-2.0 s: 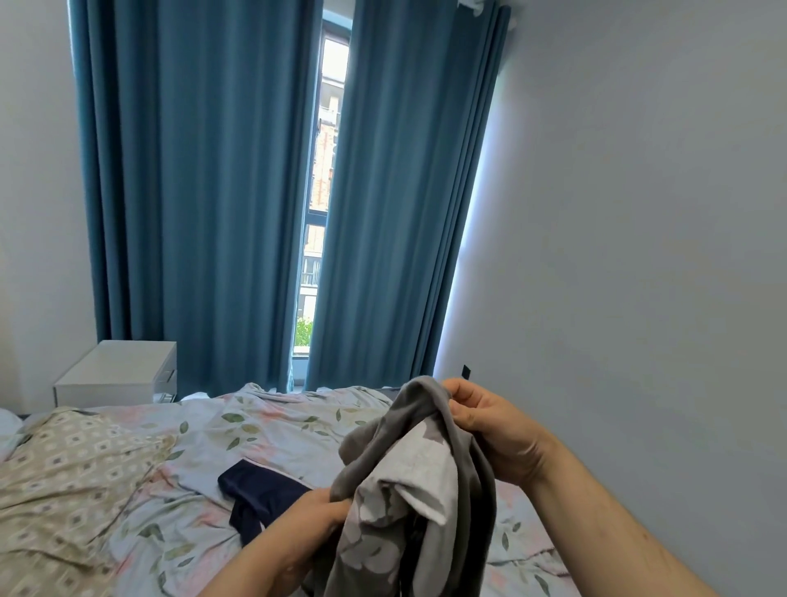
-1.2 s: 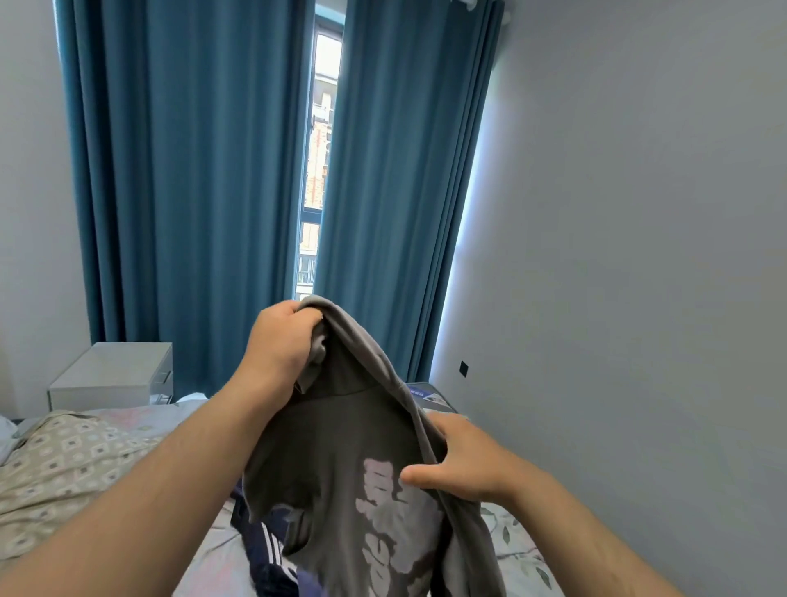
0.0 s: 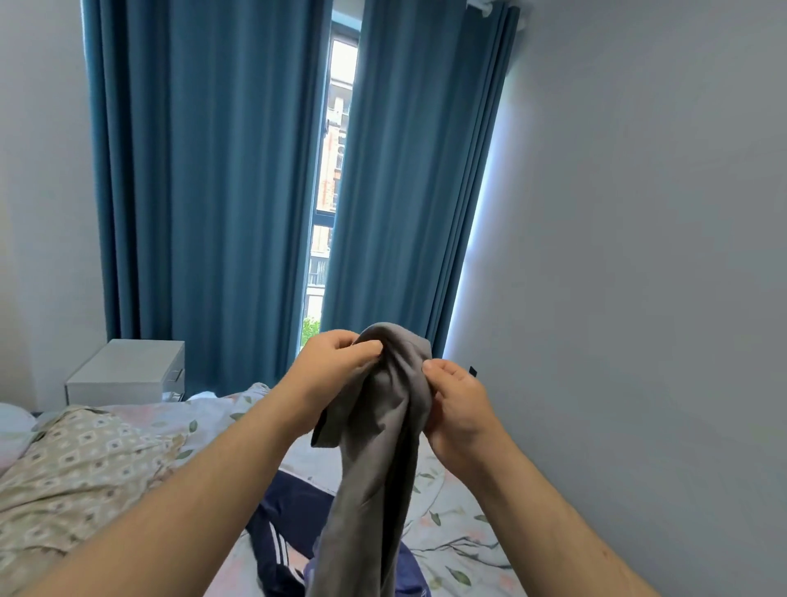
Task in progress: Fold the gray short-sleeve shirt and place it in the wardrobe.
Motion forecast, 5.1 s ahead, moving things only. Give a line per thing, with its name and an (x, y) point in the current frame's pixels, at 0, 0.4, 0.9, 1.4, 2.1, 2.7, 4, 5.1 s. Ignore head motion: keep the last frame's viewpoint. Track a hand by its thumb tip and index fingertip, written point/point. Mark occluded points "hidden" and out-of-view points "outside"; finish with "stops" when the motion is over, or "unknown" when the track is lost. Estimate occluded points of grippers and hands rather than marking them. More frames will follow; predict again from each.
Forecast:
gray short-sleeve printed shirt: (373, 455) (407, 467) (377, 514) (327, 526) (372, 523) (353, 551) (372, 524) (358, 570)
left hand: (378, 343)/(373, 362) (411, 555)/(408, 539) (356, 416)/(378, 418) (374, 413)/(388, 428) (330, 535)/(330, 522) (359, 458)/(361, 465) (323, 476)/(326, 473) (255, 451)/(243, 454)
right hand: (419, 366)/(403, 374) (435, 353)/(415, 346) (446, 426)/(440, 423) (365, 466)/(356, 458) (387, 439)/(365, 423) (377, 478)/(376, 481) (506, 388)/(495, 396) (504, 464)/(507, 480)

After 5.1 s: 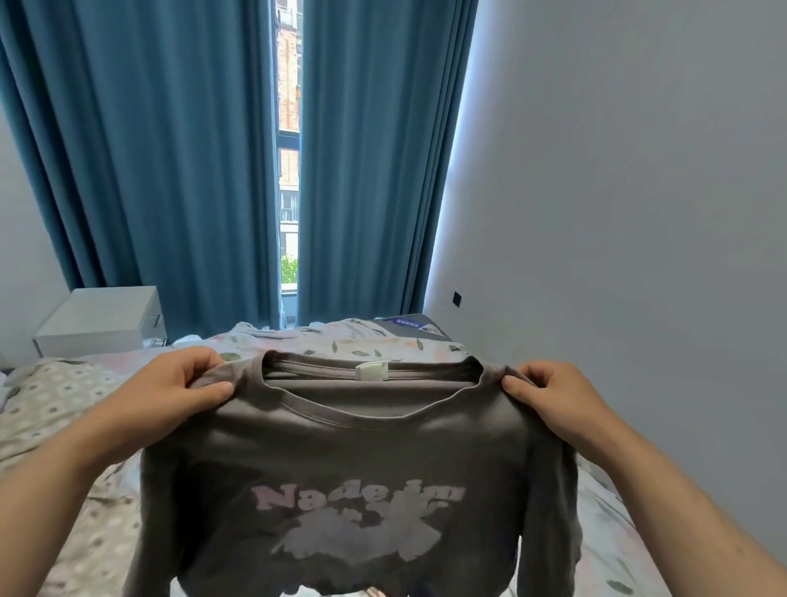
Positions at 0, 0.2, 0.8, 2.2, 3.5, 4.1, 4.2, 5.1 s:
gray short-sleeve printed shirt: (359, 492) (314, 522) (225, 594) outside outside outside outside outside
left hand: (234, 388)/(221, 392) (167, 438)/(133, 453) outside outside outside outside outside outside
right hand: (502, 379)/(505, 394) (445, 388)/(449, 402) (340, 405)/(348, 416) outside outside outside outside (40, 568)/(27, 576)

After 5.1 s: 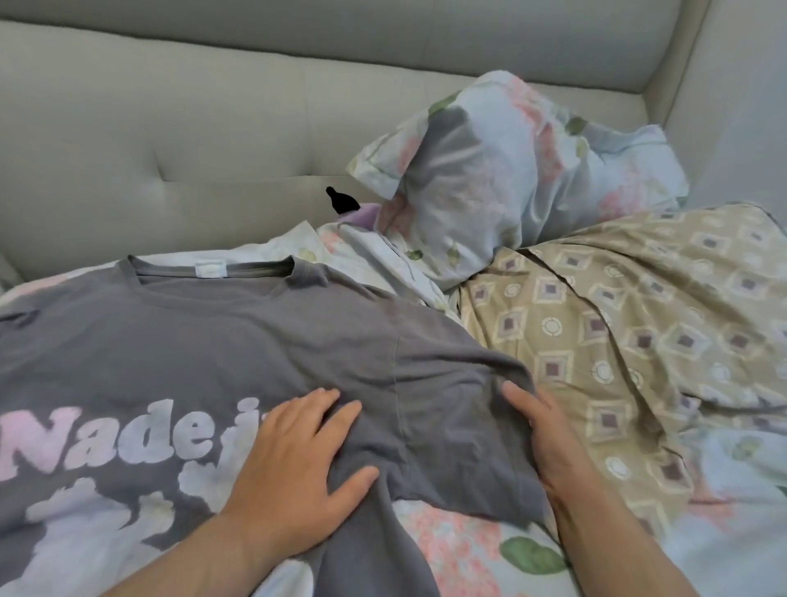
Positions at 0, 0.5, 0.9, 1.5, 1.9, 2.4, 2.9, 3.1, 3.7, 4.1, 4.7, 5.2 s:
gray short-sleeve printed shirt: (215, 437) (193, 455) (100, 481) (116, 485) (80, 499) (87, 492) (113, 485) (172, 441) (165, 428) outside outside outside
left hand: (379, 465)/(366, 399) (430, 467)/(403, 359) (52, 416)/(53, 377) outside outside outside (10, 406)/outside (108, 350)/(103, 286) (57, 337)/(43, 326) outside unknown
right hand: (500, 380)/(486, 377) (500, 380)/(481, 383) (253, 355)/(235, 354) outside outside (117, 343)/(116, 342) (141, 334)/(132, 355) (279, 303)/(283, 293) (299, 320)/(309, 312) (315, 452)/(306, 454) unknown

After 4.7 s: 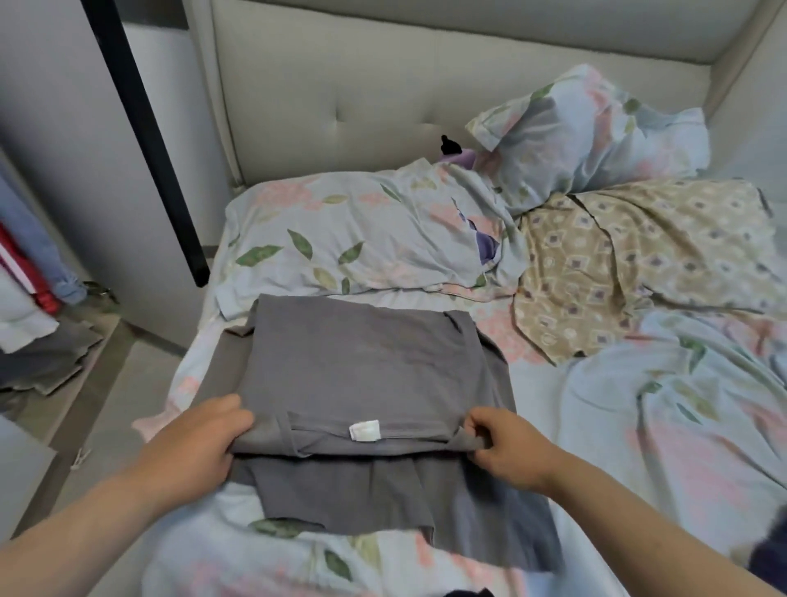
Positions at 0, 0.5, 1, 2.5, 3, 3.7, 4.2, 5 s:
gray short-sleeve printed shirt: (369, 418) (370, 432) (370, 424) (265, 424) (336, 455) (338, 451) (335, 473) (325, 482)
left hand: (220, 453)/(232, 448) (230, 423)/(227, 412) (501, 354)/(475, 357) (213, 412)/(195, 413) (247, 418)/(214, 407) (300, 492)/(281, 502) (283, 544)/(301, 528) (281, 577)/(288, 557)
right hand: (477, 452)/(477, 447) (504, 432)/(510, 426) (486, 449)/(486, 428) (322, 426)/(344, 424) (421, 453)/(429, 451) (419, 485)/(416, 485) (417, 539)/(411, 547) (419, 547)/(421, 557)

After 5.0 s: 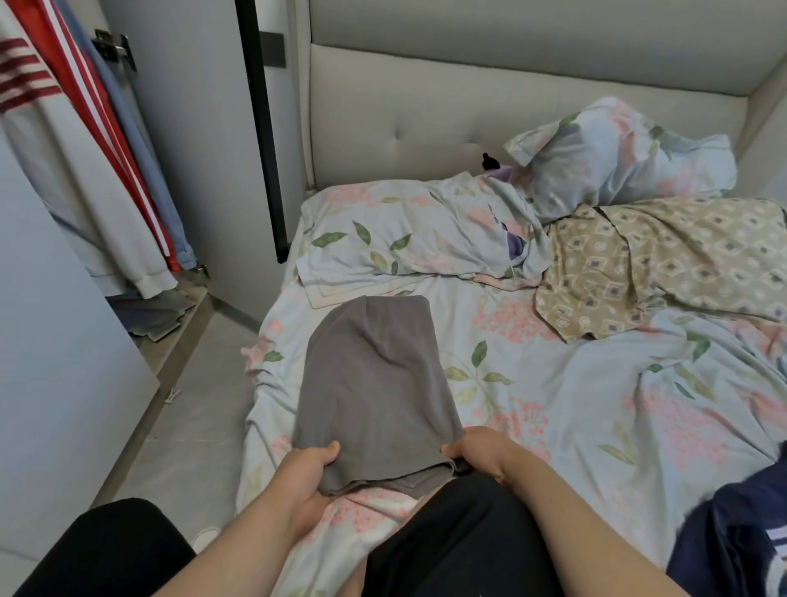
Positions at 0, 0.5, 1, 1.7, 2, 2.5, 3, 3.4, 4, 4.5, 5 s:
gray short-sleeve printed shirt: (375, 394) (377, 363) (375, 354) (372, 331) (374, 335) (369, 337) (372, 338) (372, 342) (318, 230) outside outside
left hand: (340, 452)/(345, 443) (320, 395)/(311, 369) (331, 433)/(328, 368) (318, 298)/(312, 306) (352, 340)/(353, 335) (314, 295)/(314, 321) (353, 335)/(338, 340) (343, 344)/(340, 336) (283, 225)/(288, 228) outside outside
right hand: (442, 446)/(442, 457) (457, 400)/(432, 389) (436, 399)/(431, 376) (418, 311)/(430, 317) (417, 307)/(421, 323) (418, 315)/(419, 322) (403, 328)/(414, 337) (412, 334)/(416, 324) (358, 226)/(368, 213) outside outside

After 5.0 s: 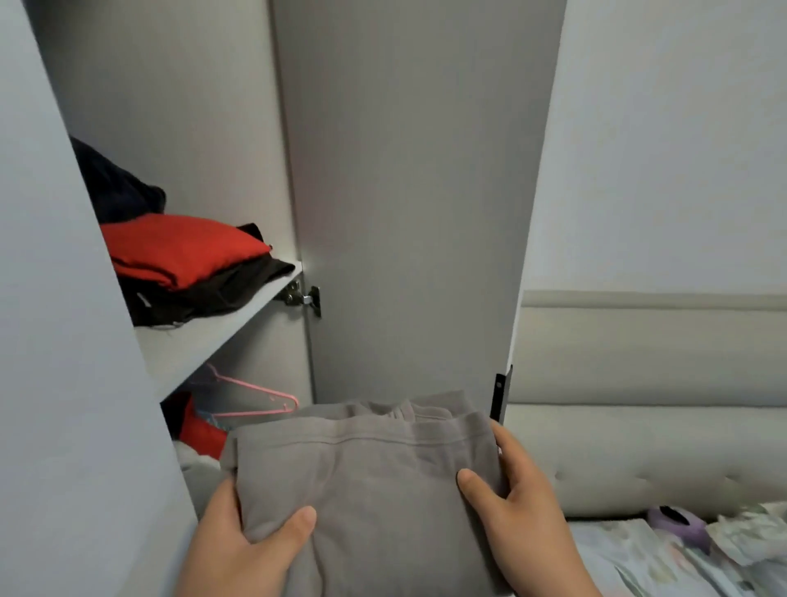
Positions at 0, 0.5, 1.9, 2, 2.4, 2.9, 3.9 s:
gray short-sleeve printed shirt: (369, 499) (320, 310) (155, 263) (158, 263) (183, 225) (175, 239) (175, 239)
left hand: (309, 513)/(273, 458) (247, 314)/(189, 288) (157, 224)/(126, 227) (163, 224)/(133, 229) (242, 223)/(195, 187) (306, 385)/(289, 334) (491, 468)/(474, 402)
right hand: (457, 476)/(465, 416) (393, 300)/(387, 255) (191, 229)/(176, 245) (194, 229)/(178, 244) (250, 233)/(240, 200) (355, 337)/(342, 294) (569, 468)/(561, 418)

